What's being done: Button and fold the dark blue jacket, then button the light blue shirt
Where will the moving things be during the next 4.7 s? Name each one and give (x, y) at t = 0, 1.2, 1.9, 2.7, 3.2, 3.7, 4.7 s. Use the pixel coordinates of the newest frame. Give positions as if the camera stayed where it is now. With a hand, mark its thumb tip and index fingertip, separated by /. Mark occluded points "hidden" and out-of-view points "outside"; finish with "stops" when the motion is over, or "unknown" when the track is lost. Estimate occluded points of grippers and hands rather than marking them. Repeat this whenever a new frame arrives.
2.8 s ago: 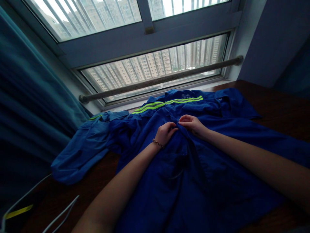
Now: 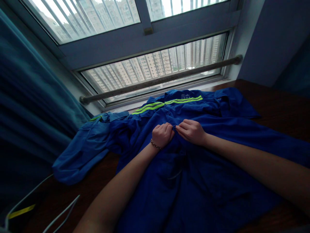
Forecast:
dark blue jacket: (188, 148) (188, 147) (182, 129) (183, 129) (183, 130) (183, 130) (184, 132)
left hand: (173, 129)/(172, 129) (171, 130)/(166, 125) (168, 118)/(165, 113) (168, 142)/(169, 151) (176, 183)/(180, 163) (180, 145)/(182, 139) (181, 143)/(181, 139)
right hand: (179, 131)/(177, 132) (178, 137)/(178, 124) (183, 138)/(177, 136) (181, 149)/(186, 145) (187, 143)/(188, 144) (186, 138)/(188, 138) (194, 135)/(188, 130)

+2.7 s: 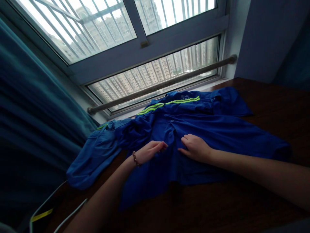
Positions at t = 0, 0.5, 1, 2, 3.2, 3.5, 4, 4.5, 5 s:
left hand: (165, 144)/(168, 152) (176, 183)/(179, 164) (179, 146)/(180, 141) (180, 144)/(180, 141) (178, 147)/(176, 145) (177, 141)/(176, 140) (178, 142)/(177, 137) (180, 138)/(177, 138) (177, 138)/(173, 139)
right hand: (180, 150)/(184, 146) (186, 144)/(187, 145) (183, 140)/(186, 140) (191, 136)/(185, 132) (184, 138)/(182, 137) (181, 136)/(179, 132) (181, 139)/(181, 134) (180, 142)/(180, 139) (180, 144)/(179, 139)

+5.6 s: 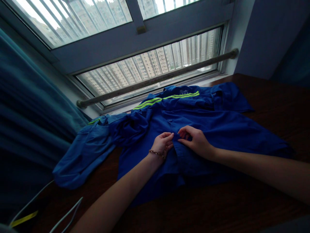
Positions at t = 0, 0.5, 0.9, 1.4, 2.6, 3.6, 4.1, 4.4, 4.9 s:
right hand: (180, 140)/(179, 135) (180, 140)/(179, 135) (182, 140)/(179, 138) (184, 167)/(175, 148) (185, 131)/(187, 127) (183, 137)/(182, 135) (184, 132)/(181, 138) (184, 131)/(185, 138) (181, 140)/(182, 140)

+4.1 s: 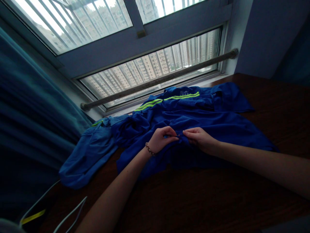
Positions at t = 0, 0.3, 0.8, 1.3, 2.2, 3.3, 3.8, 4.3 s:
left hand: (179, 139)/(176, 137) (178, 139)/(174, 136) (178, 142)/(178, 141) (183, 139)/(179, 141) (183, 134)/(178, 140) (181, 135)/(178, 140) (185, 142)/(181, 146) (187, 153)/(178, 152)
right hand: (183, 133)/(182, 138) (184, 131)/(185, 139) (181, 141)/(182, 141) (184, 142)/(187, 143) (182, 140)/(184, 137) (183, 135)/(183, 135) (187, 139)/(186, 138) (185, 129)/(187, 134)

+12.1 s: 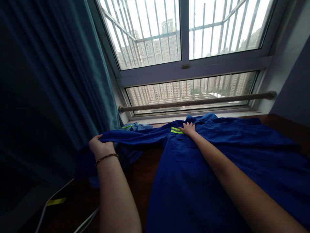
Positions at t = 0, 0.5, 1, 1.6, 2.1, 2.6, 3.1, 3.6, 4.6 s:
dark blue jacket: (211, 167) (213, 169) (221, 170) (222, 169) (221, 169) (222, 169) (220, 166) (219, 165) (230, 167)
left hand: (103, 133)/(103, 129) (108, 129)/(110, 127) (194, 134)/(188, 120) (179, 134)/(168, 131) (183, 138)/(179, 133) (186, 133)/(183, 129) (187, 129)/(182, 126) (175, 128)/(172, 126) (166, 162)/(163, 150)
right hand: (179, 127)/(184, 123) (181, 126)/(181, 127) (206, 118)/(195, 120) (234, 124)/(236, 117) unknown

